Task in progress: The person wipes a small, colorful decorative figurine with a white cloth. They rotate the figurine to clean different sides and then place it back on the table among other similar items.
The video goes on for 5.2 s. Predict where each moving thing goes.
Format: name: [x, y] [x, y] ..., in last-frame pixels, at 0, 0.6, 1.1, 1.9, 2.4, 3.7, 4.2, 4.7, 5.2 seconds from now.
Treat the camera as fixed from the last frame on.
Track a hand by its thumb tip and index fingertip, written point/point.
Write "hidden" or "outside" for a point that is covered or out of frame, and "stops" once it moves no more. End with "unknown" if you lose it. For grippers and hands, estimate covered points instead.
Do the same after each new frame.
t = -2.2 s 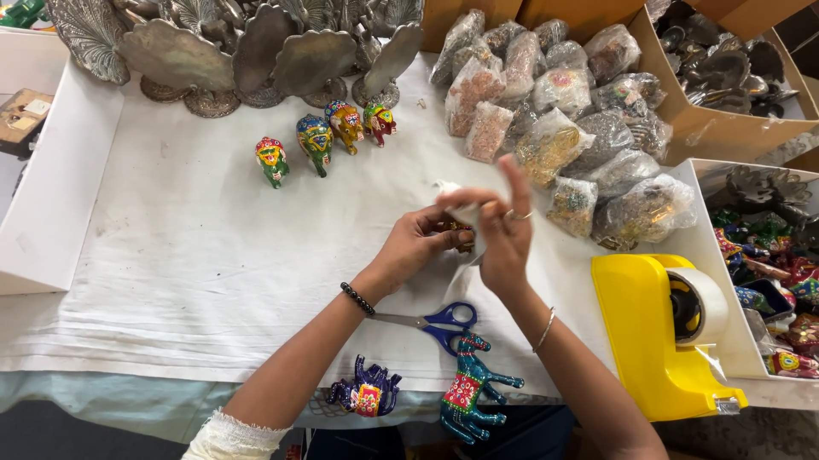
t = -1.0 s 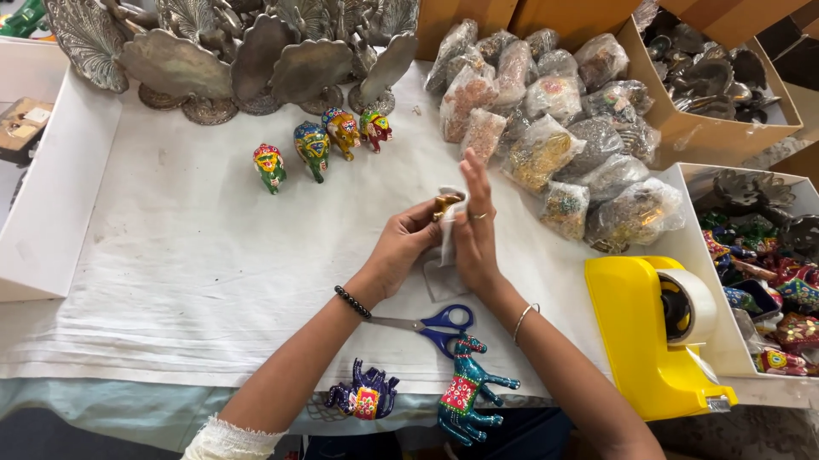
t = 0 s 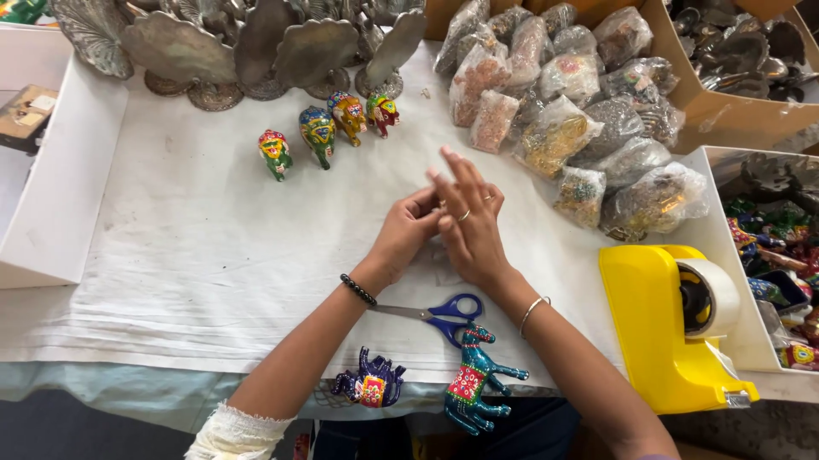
small golden painted elephant figurine: hidden hidden hidden hidden hidden [459, 237] [468, 213] [457, 216] [462, 203]
white cloth: [439, 256] [438, 254] [436, 255] [467, 231] [469, 223] [470, 220] [469, 246] [476, 239] [479, 221]
left hand: [448, 206]/[456, 187] [451, 210]/[463, 199] [443, 207]/[455, 194] [464, 247]/[469, 241] [453, 211]/[471, 195] [459, 219]/[475, 216] [464, 221]/[478, 205] [467, 245]/[479, 210] [456, 229]/[456, 205]
right hand: [444, 217]/[434, 169] [439, 224]/[427, 176] [436, 226]/[425, 174] [505, 231]/[500, 168] [516, 204]/[519, 153] [503, 188]/[484, 154] [487, 176]/[462, 166] [469, 189]/[457, 185] [493, 167]/[484, 173]

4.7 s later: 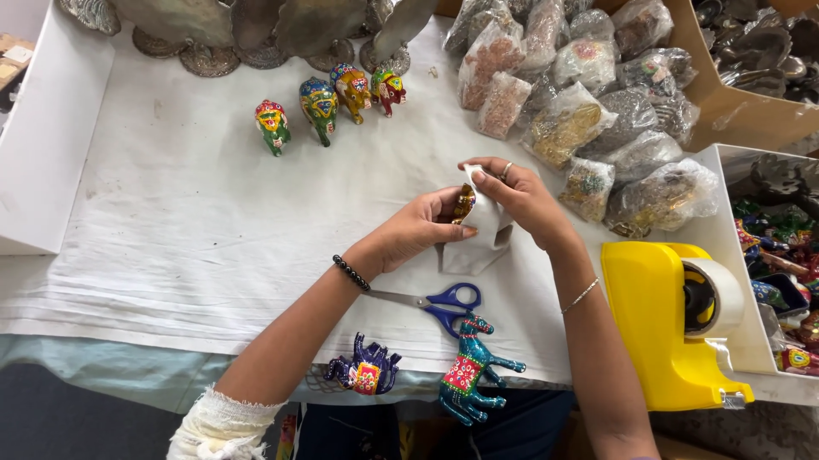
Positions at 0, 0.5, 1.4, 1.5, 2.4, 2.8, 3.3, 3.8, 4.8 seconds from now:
small golden painted elephant figurine: [463, 203] [470, 190] [484, 202] [491, 201] [483, 220] [482, 218] [461, 173] [480, 161] [476, 158]
white cloth: [481, 227] [486, 209] [492, 225] [491, 238] [493, 249] [488, 247] [467, 205] [467, 200] [462, 199]
left hand: [473, 234]/[486, 198] [462, 217]/[463, 191] [475, 223]/[480, 190] [479, 225]/[482, 188] [469, 223]/[485, 190] [465, 217]/[478, 187] [439, 181]/[440, 153] [446, 173]/[443, 153] [465, 186]/[446, 159]
right hand: [477, 175]/[464, 171] [504, 154]/[495, 159] [494, 161]/[480, 177] [490, 162]/[477, 178] [482, 164]/[466, 158] [486, 167]/[480, 148] [455, 197]/[463, 152] [471, 190]/[472, 158] [472, 175]/[477, 146]

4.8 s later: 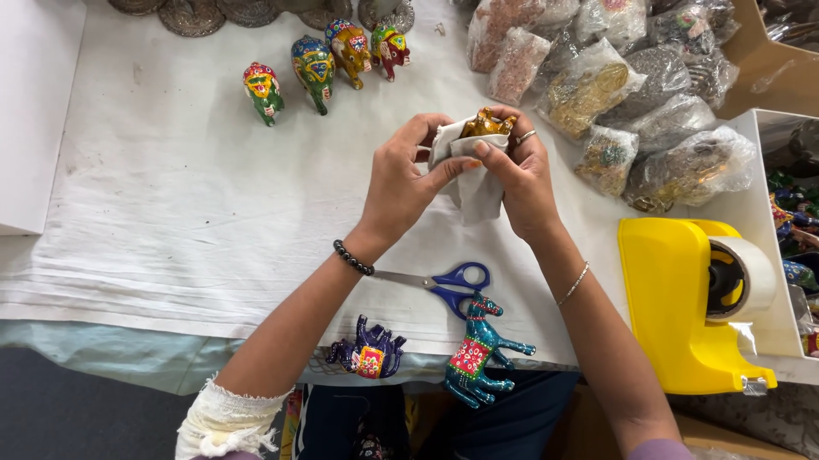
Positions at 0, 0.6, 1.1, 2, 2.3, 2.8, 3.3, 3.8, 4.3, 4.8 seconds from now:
small golden painted elephant figurine: [486, 126] [485, 131] [496, 127] [458, 113] [451, 114] [457, 118] [472, 139] [493, 141] hidden hidden
white cloth: [470, 172] [469, 175] [478, 174] [450, 138] [444, 138] [447, 153] [453, 155] [469, 160] [468, 151] [437, 161]
left hand: [473, 158]/[453, 128] [456, 146]/[448, 138] [461, 148]/[459, 152] [458, 169]/[434, 100] [456, 168]/[430, 92] [460, 154]/[443, 104] [460, 175]/[454, 120] [457, 182]/[479, 124] [480, 172]/[475, 125] [424, 123]/[440, 148]
right hand: [481, 146]/[488, 112] [465, 152]/[474, 112] [486, 143]/[487, 117] [462, 155]/[477, 92] [460, 165]/[471, 98] [463, 154]/[460, 124] [459, 169]/[477, 96] [483, 147]/[485, 122] [497, 130]/[466, 136] [466, 150]/[433, 154]

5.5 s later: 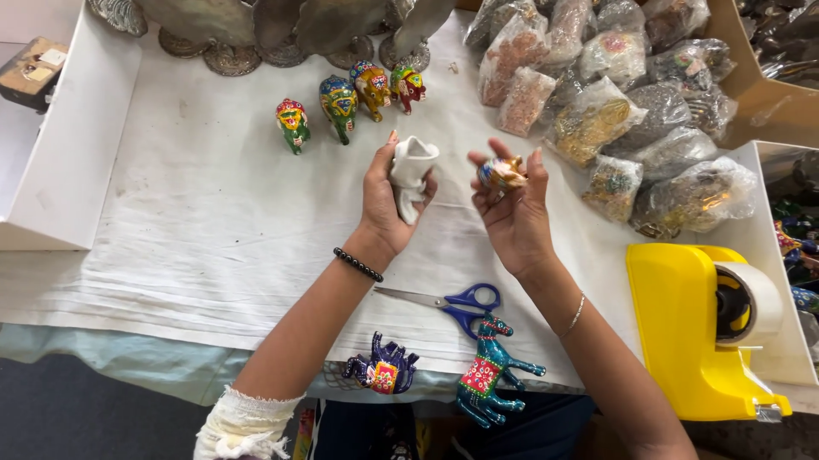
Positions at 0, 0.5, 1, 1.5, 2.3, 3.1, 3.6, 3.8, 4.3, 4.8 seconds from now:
small golden painted elephant figurine: [500, 174] [462, 193] [420, 214] [422, 213] [424, 211] [444, 219] [442, 217] [468, 199] [456, 206] [458, 195]
white cloth: [411, 171] [456, 175] [409, 192] [427, 218] [434, 170] [451, 177] [447, 173] [448, 191] [447, 195] [441, 202]
left hand: [390, 138]/[411, 144] [434, 154]/[474, 161] [410, 147]/[465, 151] [434, 157]/[474, 158] [413, 141]/[459, 154] [439, 157]/[475, 164] [434, 156]/[475, 160] [440, 160]/[476, 157] stops
right hand: [540, 152]/[491, 143] [465, 196]/[468, 142] [433, 227]/[412, 193] [445, 218]/[434, 183] [429, 231]/[419, 205] [441, 232]/[439, 204] [438, 225]/[437, 198] [459, 200]/[466, 176] [457, 207]/[458, 175] [446, 207]/[455, 171]

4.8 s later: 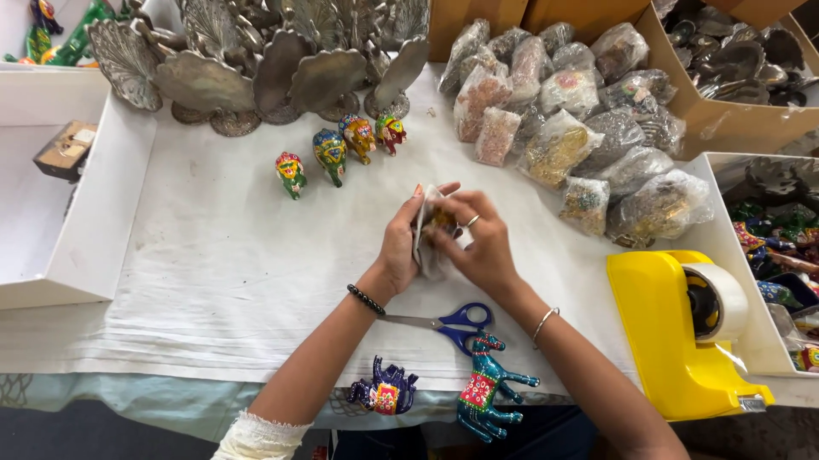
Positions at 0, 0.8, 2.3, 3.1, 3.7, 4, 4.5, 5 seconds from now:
small golden painted elephant figurine: [440, 222] [421, 214] [412, 235] [415, 247] [427, 216] [419, 228] [433, 226] [413, 235]
white cloth: [426, 230] [417, 237] [415, 208] [424, 212] [420, 218] [414, 211] [421, 222] [412, 210]
left hand: [417, 189]/[459, 186] [407, 190]/[440, 188] [385, 179]/[440, 174] [397, 180]/[450, 182] [395, 180]/[442, 176] [391, 180]/[444, 176] [393, 180]/[445, 178] [386, 183]/[434, 174]
right hand: [431, 234]/[436, 201] [422, 238]/[430, 196] [414, 252]/[407, 221] [416, 273]/[408, 243] [423, 237]/[431, 194] [423, 243]/[415, 213] [420, 242]/[430, 204] [415, 260]/[409, 220]

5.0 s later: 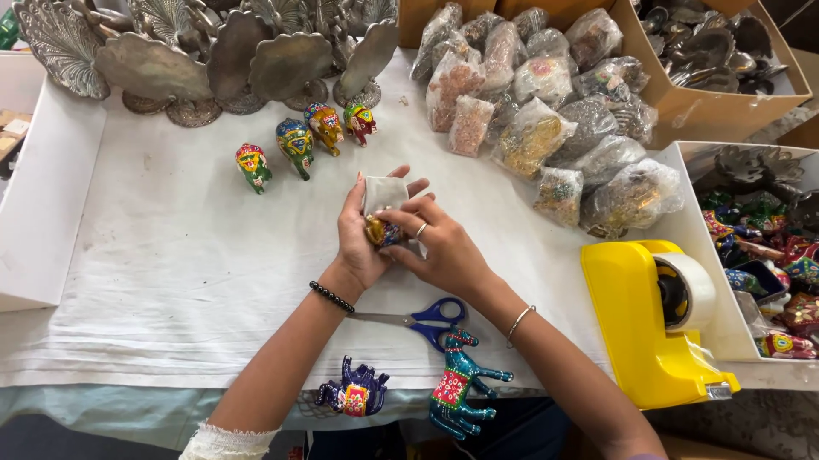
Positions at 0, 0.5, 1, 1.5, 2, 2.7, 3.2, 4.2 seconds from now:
small golden painted elephant figurine: [385, 230] [394, 219] [403, 216] [392, 236] [389, 227] [386, 240] [390, 224] [394, 223]
white cloth: [385, 204] [389, 207] [396, 208] [396, 207] [390, 205] [397, 207] [394, 202] [401, 213]
left hand: [357, 176]/[407, 167] [361, 175]/[411, 170] [369, 175]/[418, 172] [366, 175]/[418, 173] [361, 174]/[414, 169] [353, 175]/[422, 175] [349, 171]/[423, 172] [358, 172]/[433, 175]
right hand: [388, 256]/[380, 215] [395, 241]/[397, 204] [395, 237]/[409, 200] [388, 261]/[393, 222] [395, 247]/[389, 210] [391, 264]/[386, 227] [397, 247]/[395, 212] [391, 250]/[400, 215]

